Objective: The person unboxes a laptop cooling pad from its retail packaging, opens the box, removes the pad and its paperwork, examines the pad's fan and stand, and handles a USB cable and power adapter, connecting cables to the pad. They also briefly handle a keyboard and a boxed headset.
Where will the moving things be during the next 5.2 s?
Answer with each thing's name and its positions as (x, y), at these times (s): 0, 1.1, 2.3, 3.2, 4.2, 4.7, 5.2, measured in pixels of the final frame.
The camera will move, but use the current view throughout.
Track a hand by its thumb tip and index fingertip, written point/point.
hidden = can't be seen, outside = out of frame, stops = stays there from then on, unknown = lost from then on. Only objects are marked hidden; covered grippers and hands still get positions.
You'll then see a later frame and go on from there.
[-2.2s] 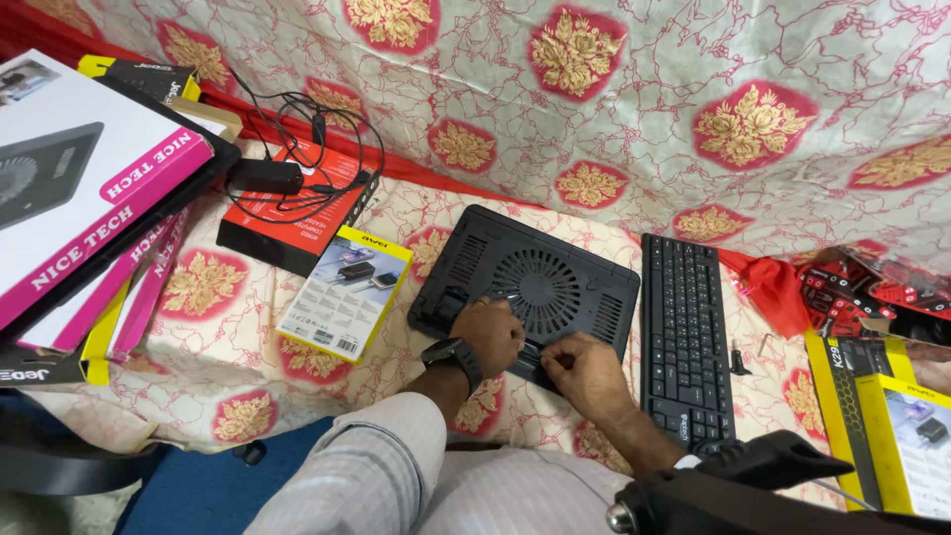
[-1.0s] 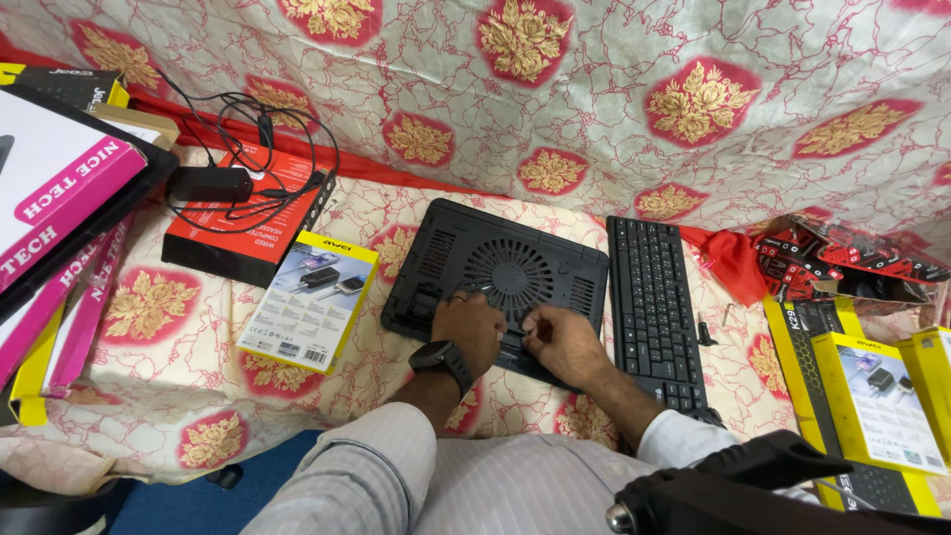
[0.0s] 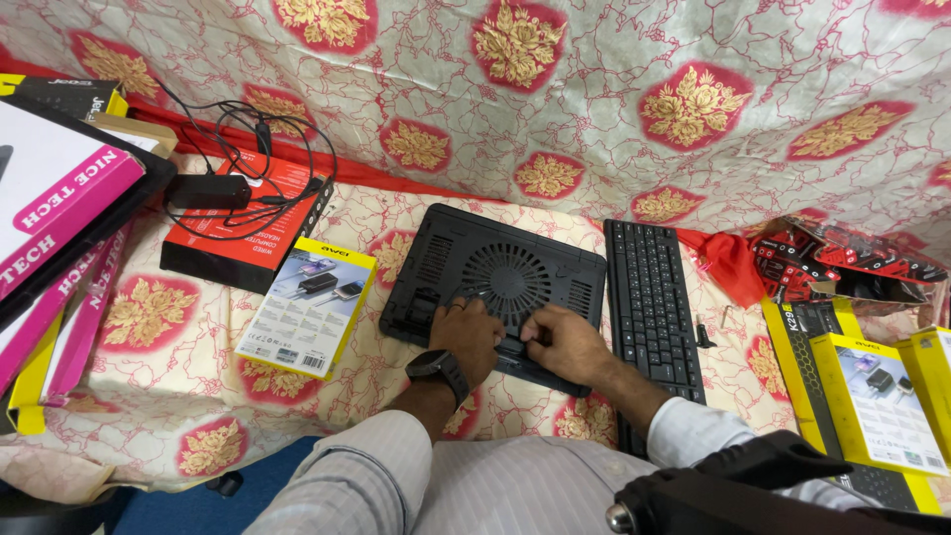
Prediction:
black laptop cooling pad: (496, 293) (495, 291) (496, 290) (498, 284) (490, 289) (509, 273) (524, 247)
left hand: (491, 348)/(498, 340) (454, 326)/(453, 321) (462, 326)/(461, 322) (482, 317)/(479, 312) (409, 278)/(378, 282) (384, 259)/(403, 243) (411, 240)/(413, 215)
right hand: (529, 348)/(529, 339) (520, 348)/(526, 340) (522, 381)/(530, 336) (562, 351)/(568, 337) (583, 311)/(592, 319) (633, 302)/(616, 290) (622, 290)/(625, 267)

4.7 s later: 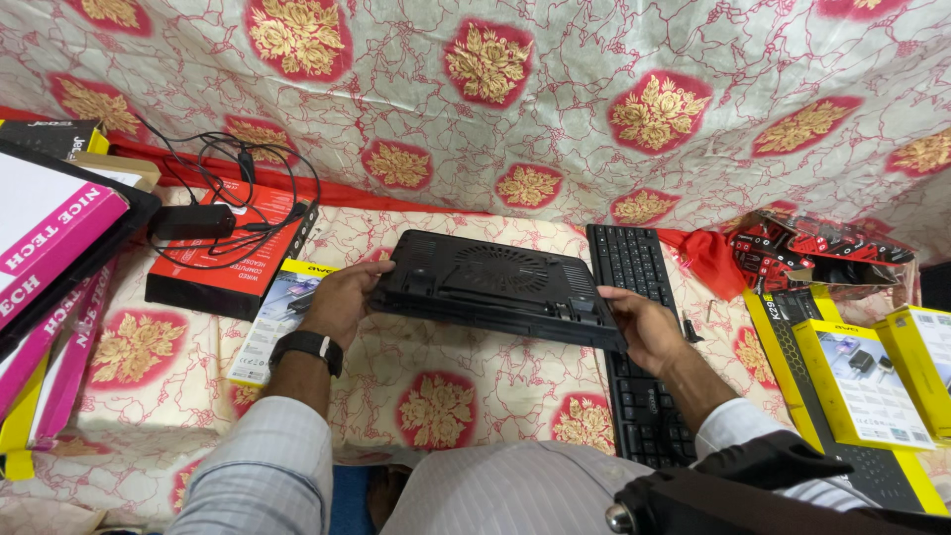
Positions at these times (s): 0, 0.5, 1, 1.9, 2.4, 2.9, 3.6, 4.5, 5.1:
black laptop cooling pad: (495, 285) (505, 259) (507, 244) (476, 268) stops
yellow and white Awei charger box: (279, 315) (279, 315) (279, 315) (279, 315) (279, 315) (109, 314) (138, 324) (516, 297) (417, 298)
left hand: (373, 282)/(391, 266) (398, 261)/(398, 238) (402, 200)/(394, 206) (398, 219)/(390, 228) (388, 232)/(376, 224) (244, 327)/(211, 328) (274, 323)/(288, 322) (486, 299)/(488, 294) (433, 303)/(410, 278)
right hand: (617, 303)/(599, 292) (604, 292)/(605, 270) (618, 232)/(611, 239) (560, 252)/(561, 264) (530, 276)/(545, 251) (376, 339)/(376, 327) (343, 326)/(348, 319) (576, 276)/(567, 270) (504, 291)/(504, 279)

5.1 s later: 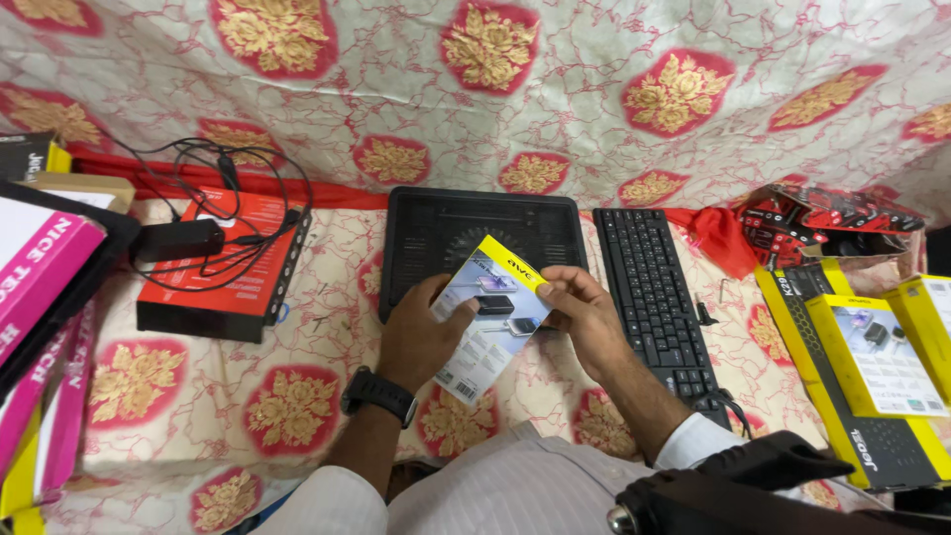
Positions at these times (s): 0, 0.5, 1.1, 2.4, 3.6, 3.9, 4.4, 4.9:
yellow and white Awei charger box: (487, 317) (418, 296) (432, 307) (388, 351) (647, 342) (638, 360) (626, 365) (626, 365)
black keyboard: (657, 309) (657, 309) (657, 309) (657, 309) (657, 309) (657, 309) (685, 333) (680, 336)
left hand: (473, 306)/(445, 279) (466, 337)/(378, 243) (472, 349)/(404, 245) (461, 385)/(453, 295) (696, 379)/(678, 298) (691, 386)/(673, 307) (706, 357)/(711, 349) (702, 385)/(685, 379)
right hand: (545, 289)/(543, 276) (466, 318)/(472, 274) (474, 311)/(475, 289) (471, 332)/(475, 305) (699, 344)/(687, 346) (740, 374)/(752, 361) (743, 371)/(750, 367) (740, 356)/(742, 376)

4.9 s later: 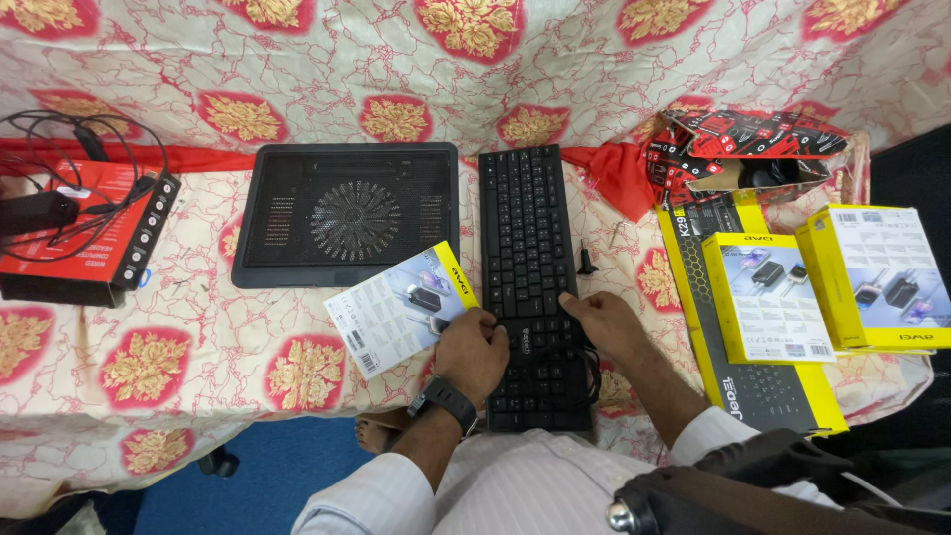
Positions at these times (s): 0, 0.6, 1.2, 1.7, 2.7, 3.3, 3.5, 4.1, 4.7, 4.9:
yellow and white Awei charger box: (403, 308) (403, 308) (403, 308) (403, 308) (403, 308) (371, 300) (375, 298) (426, 279) (602, 249) (582, 259)
black keyboard: (532, 279) (539, 280) (406, 281) (341, 280) (511, 282) (560, 283) (556, 283) (542, 263) stops
left hand: (501, 329)/(491, 323) (454, 323)/(454, 321) (230, 333)/(263, 324) (145, 321)/(179, 306) (395, 370)/(393, 360) (411, 343)/(391, 245) (412, 340)/(405, 248) (425, 337)/(420, 246) (352, 293)/(335, 257) (312, 296)/(294, 264)
right hand: (564, 297)/(580, 318) (570, 277)/(545, 296) (398, 294)/(387, 290) (267, 325)/(284, 313) (543, 284)/(532, 307) (575, 285)/(585, 303) (571, 290)/(591, 305) (500, 268)/(493, 278) (629, 291)/(606, 268) (576, 273)/(549, 274)

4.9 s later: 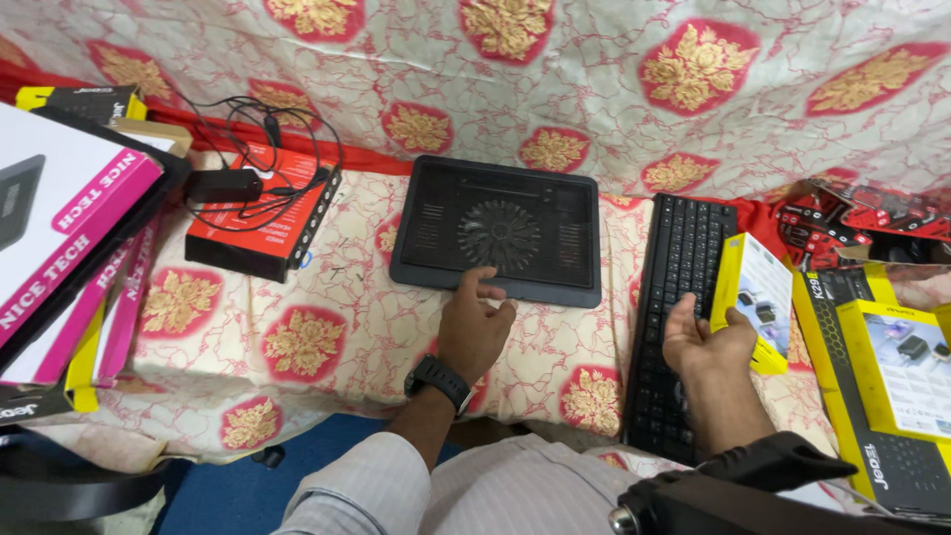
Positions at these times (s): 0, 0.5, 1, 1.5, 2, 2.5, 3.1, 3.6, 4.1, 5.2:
yellow and white Awei charger box: (753, 300) (654, 270) stops
white and pink Nice Tech cooling pad box: (45, 215) (45, 215) (45, 215) (9, 267) (39, 260) (163, 217) (311, 172) (198, 164) (105, 225) (43, 236)
left hand: (511, 303)/(490, 270) (253, 303)/(286, 302) outside/(18, 270) outside outside outside (27, 125)/outside outside outside (77, 253)/(22, 220)
right hand: (734, 312)/(701, 310) (450, 267)/(444, 277) (160, 247)/(150, 261) (24, 220)/(27, 243) outside/(8, 262) (150, 211)/(150, 221) (274, 239)/(276, 229) (183, 214)/(167, 209) (125, 230)/(128, 226) (114, 230)/(128, 247)

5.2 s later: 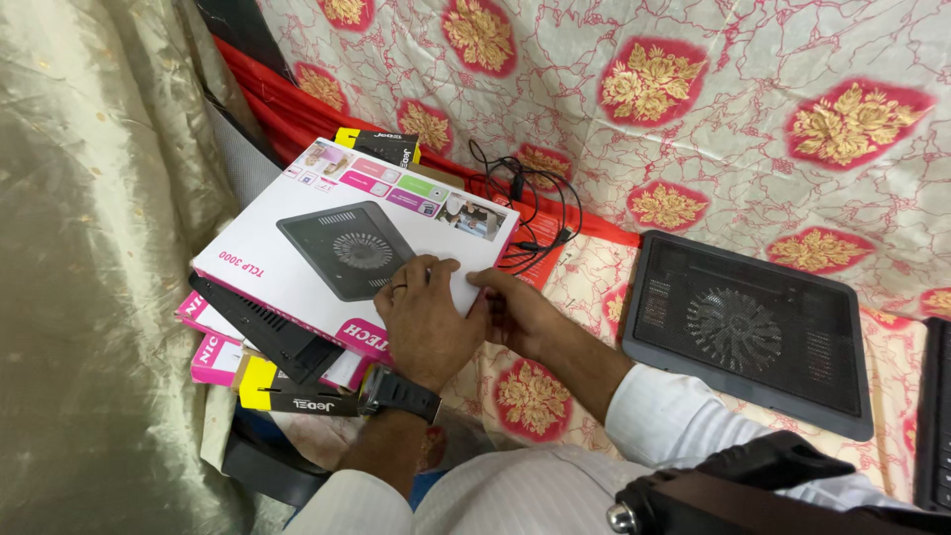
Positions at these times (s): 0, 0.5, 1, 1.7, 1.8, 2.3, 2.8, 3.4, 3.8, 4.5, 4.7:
white and pink Nice Tech cooling pad box: (354, 250) (354, 242) (340, 237) (342, 244) (343, 238) (344, 240) (345, 236) (330, 234) (331, 237) (331, 230) (333, 228)
black laptop cooling pad: hidden hidden hidden hidden hidden hidden hidden hidden hidden (523, 292) (548, 291)
left hand: (482, 299)/(453, 262) (478, 327)/(456, 261) (469, 326)/(450, 263) (473, 339)/(449, 267) (480, 354)/(454, 272) (460, 331)/(457, 316) (439, 319)/(451, 320) (439, 317)/(451, 313) (439, 315)/(450, 312) (446, 313)/(449, 304) (442, 304)/(443, 296)
right hand: (477, 276)/(474, 290) (479, 273)/(478, 288) (478, 299)/(473, 312) (469, 312)/(462, 320) (464, 309)/(465, 311) (525, 282)/(500, 288) (489, 309)/(492, 304) (493, 300)/(479, 306) (490, 299)/(475, 309) (573, 303)/(558, 308) (639, 315)/(626, 312)

